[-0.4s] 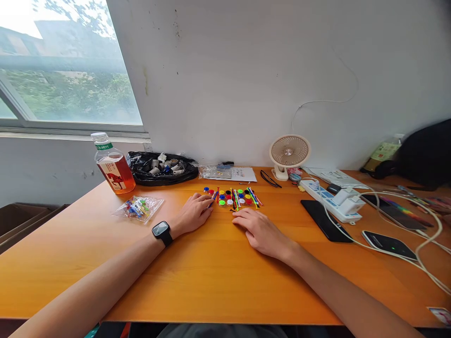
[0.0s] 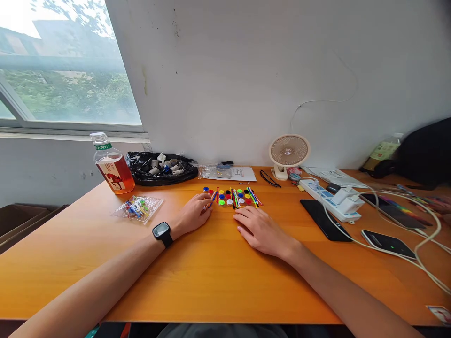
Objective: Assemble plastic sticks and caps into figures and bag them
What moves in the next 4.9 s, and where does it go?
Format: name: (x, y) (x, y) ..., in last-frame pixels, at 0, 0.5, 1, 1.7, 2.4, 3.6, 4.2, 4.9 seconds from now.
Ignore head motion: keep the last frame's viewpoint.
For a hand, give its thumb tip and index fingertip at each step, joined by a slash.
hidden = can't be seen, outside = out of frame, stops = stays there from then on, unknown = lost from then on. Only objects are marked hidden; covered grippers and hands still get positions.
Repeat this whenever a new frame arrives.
bunch of yellow, green and black stick-and-cap figures: (243, 220) (243, 212) (268, 220) (268, 220) (268, 220) (268, 220) (268, 220) hidden
white plastic stick: hidden hidden (223, 226) (226, 217) hidden (221, 226) (222, 227) (226, 228)
white plastic cap: hidden (204, 207) (217, 226) (225, 226) stops
left hand: (212, 207)/(217, 205) (212, 204)/(217, 203) (229, 229)/(235, 232) (227, 230)/(230, 220) (230, 229)/(229, 230) (230, 229)/(229, 232) (230, 229)/(229, 227) (221, 206)/(225, 205)
right hand: (241, 226)/(232, 221) (254, 222)/(230, 211) (239, 226)/(233, 226) (241, 220)/(232, 220) (238, 226)/(235, 233) (238, 228)/(235, 235) (233, 230)/(233, 232) (237, 214)/(234, 221)

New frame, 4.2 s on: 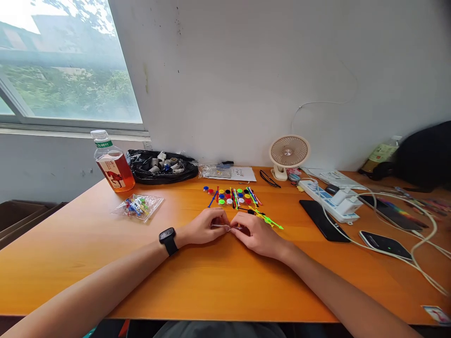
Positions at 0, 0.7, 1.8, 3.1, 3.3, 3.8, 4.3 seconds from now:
bunch of yellow, green and black stick-and-cap figures: (266, 219) hidden (249, 214) (242, 228) (238, 232) hidden hidden
white plastic stick: (221, 226) (226, 227) (229, 227) (234, 222) (233, 222) (232, 219) (231, 217)
left hand: (230, 228)/(228, 226) (221, 205)/(225, 204) (224, 212)/(228, 211) (230, 224)/(232, 225) (233, 226)/(230, 229) (219, 204)/(223, 208) (214, 207)/(220, 197)
right hand: (233, 229)/(232, 231) (237, 213)/(233, 220) (253, 213)/(253, 217) (235, 242)/(235, 219) (228, 246)/(228, 225) (221, 247)/(212, 232) (239, 226)/(234, 227)

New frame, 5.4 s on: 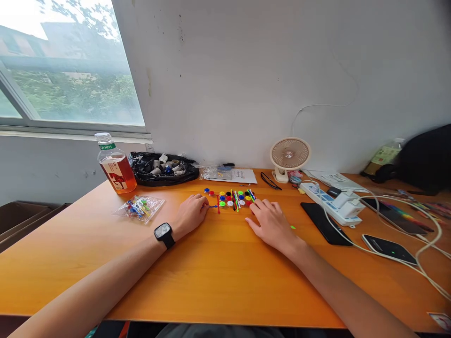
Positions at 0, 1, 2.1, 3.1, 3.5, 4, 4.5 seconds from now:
blue plastic stick: (211, 207) (201, 196) (202, 192) (201, 192) (201, 192) (200, 193) (205, 210)
blue plastic cap: (206, 191) (206, 191) (206, 191) (206, 190) (206, 190) (206, 192) (211, 215)
left hand: (206, 205)/(207, 208) (198, 194)/(207, 192) (200, 196)/(201, 197) (199, 197)/(200, 197) (197, 197)/(198, 198) (196, 197)/(197, 197) (195, 199)/(190, 207)
right hand: (248, 216)/(250, 212) (241, 219)/(244, 214) (239, 220)/(243, 218) (239, 222)/(243, 220) (239, 221)/(244, 221) stops

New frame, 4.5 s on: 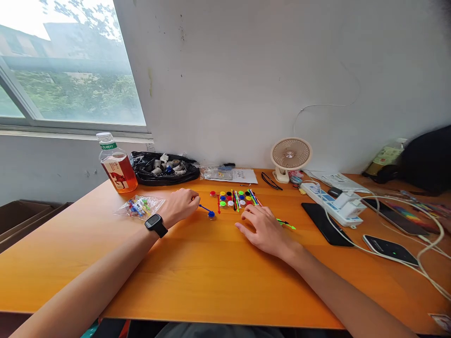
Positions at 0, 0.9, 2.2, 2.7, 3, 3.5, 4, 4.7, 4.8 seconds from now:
blue plastic stick: (206, 209) (225, 224) hidden (224, 231) stops
blue plastic cap: (211, 215) (224, 232) stops
red plastic stick: (218, 205) (218, 205) (218, 205) (218, 205) (218, 205) (218, 205) (217, 211) (208, 194) (208, 193)
left hand: (195, 198)/(190, 206) (215, 219)/(208, 223) (227, 232)/(227, 226) (216, 200)/(215, 204) (210, 201)/(215, 198) (210, 209)/(221, 202) (212, 208)/(212, 211) (202, 195)/(206, 194) (202, 195)/(205, 194)
right hand: (238, 224)/(243, 224) (231, 235)/(236, 237) (234, 233)/(232, 241) (236, 214)/(236, 231) (242, 208)/(247, 237) (239, 213)/(241, 238) stops

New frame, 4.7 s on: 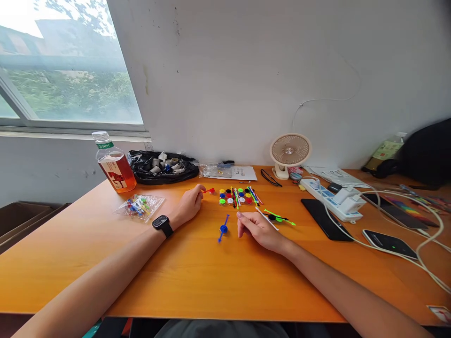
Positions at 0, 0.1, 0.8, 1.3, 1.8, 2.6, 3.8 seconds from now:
blue plastic stick: (223, 229) (223, 229) (223, 229) (223, 229) (223, 228) (240, 238) hidden
red plastic stick: (207, 192) (207, 191) (207, 192) (205, 197) (205, 196) (220, 216) (232, 221)
red plastic cap: (212, 191) (212, 191) (211, 191) (210, 197) (211, 197) (223, 219) (230, 228)
left hand: (201, 194)/(205, 192) (201, 193)/(205, 192) (201, 194)/(206, 195) (196, 192)/(199, 196) (196, 195)/(203, 195) (213, 213)/(220, 217) (227, 222)/(231, 223)
right hand: (237, 213)/(240, 238) (237, 213)/(240, 238) (237, 214)/(240, 238) (237, 215)/(240, 238) (235, 218)/(239, 239) (242, 227)/(241, 236) (239, 223)/(234, 225)

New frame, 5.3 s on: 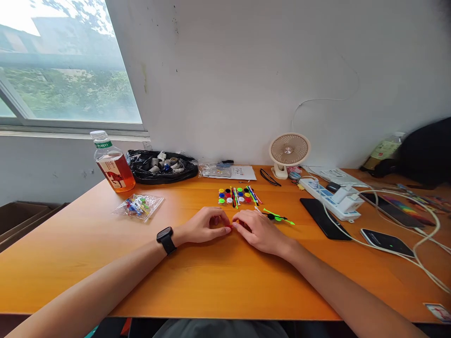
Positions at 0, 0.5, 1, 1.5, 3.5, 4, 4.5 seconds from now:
bunch of yellow, green and black stick-and-cap figures: (275, 218) (275, 218) (256, 222) (237, 227) (232, 230) stops
blue plastic stick: hidden (266, 235) (266, 235) hidden (239, 239) (239, 239) hidden
blue plastic cap: hidden (263, 232) (263, 232) hidden (243, 241) (243, 240) hidden
red plastic stick: (231, 225) (230, 231) (230, 231) (234, 238) (223, 232) stops
left hand: (232, 228)/(228, 227) (220, 203)/(221, 210) (221, 205)/(221, 215) (224, 211)/(225, 214) unknown
right hand: (234, 223)/(233, 226) (245, 201)/(253, 223) (253, 208)/(267, 217) (232, 228)/(231, 229) (234, 220)/(231, 221) stops

